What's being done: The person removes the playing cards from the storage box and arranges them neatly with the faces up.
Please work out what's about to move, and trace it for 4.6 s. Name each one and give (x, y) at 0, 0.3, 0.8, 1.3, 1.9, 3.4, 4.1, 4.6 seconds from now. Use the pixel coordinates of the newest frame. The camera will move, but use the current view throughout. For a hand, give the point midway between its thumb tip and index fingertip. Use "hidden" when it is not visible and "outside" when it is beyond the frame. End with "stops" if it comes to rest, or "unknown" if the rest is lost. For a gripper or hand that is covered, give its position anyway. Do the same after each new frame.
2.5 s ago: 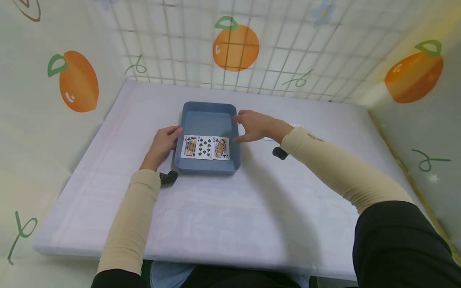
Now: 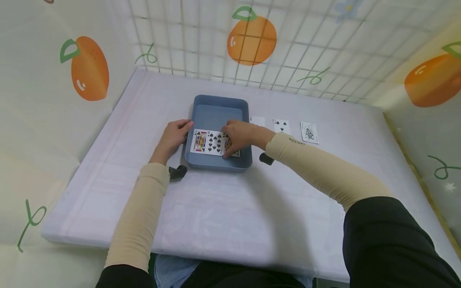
queen of spades playing card: (231, 145) (233, 141) (245, 132) (266, 133) (262, 147) (259, 151) stops
right hand: (238, 144) (240, 141) (254, 133) (273, 136) (271, 150) (270, 144) (260, 136) (245, 138)

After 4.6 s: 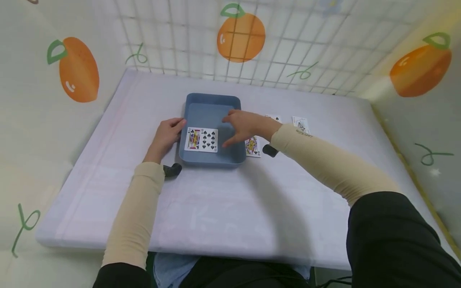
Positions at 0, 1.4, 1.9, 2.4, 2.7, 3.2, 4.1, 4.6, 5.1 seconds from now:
ten of spades playing card: (209, 140) (208, 140) (208, 138) (219, 134) (232, 131) (251, 131) (278, 143) (279, 148) (280, 150)
right hand: (238, 134) (220, 141) (222, 139) (234, 136) (247, 135) (265, 136) (291, 147) (293, 152) (294, 153)

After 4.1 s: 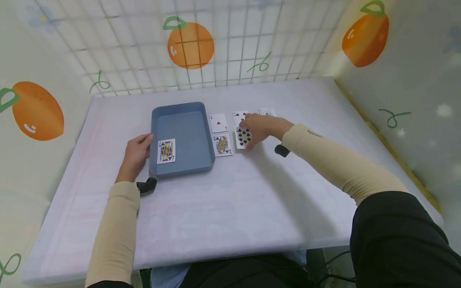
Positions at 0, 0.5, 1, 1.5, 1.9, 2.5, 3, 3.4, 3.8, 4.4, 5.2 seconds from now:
ten of spades playing card: (243, 137) (246, 142) (247, 143) stops
right hand: (256, 139) (259, 143) (260, 144) (259, 140) (251, 134) (232, 131) (213, 132) (200, 137) (189, 141) (178, 146) (175, 148)

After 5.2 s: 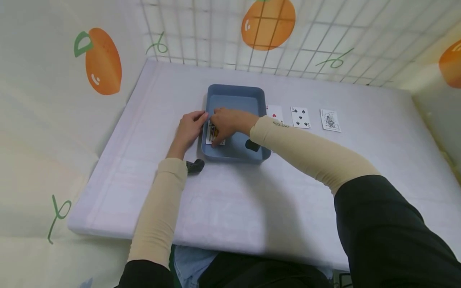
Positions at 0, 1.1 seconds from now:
black king playing card: (215, 133) (237, 125)
right hand: (228, 136) (249, 129)

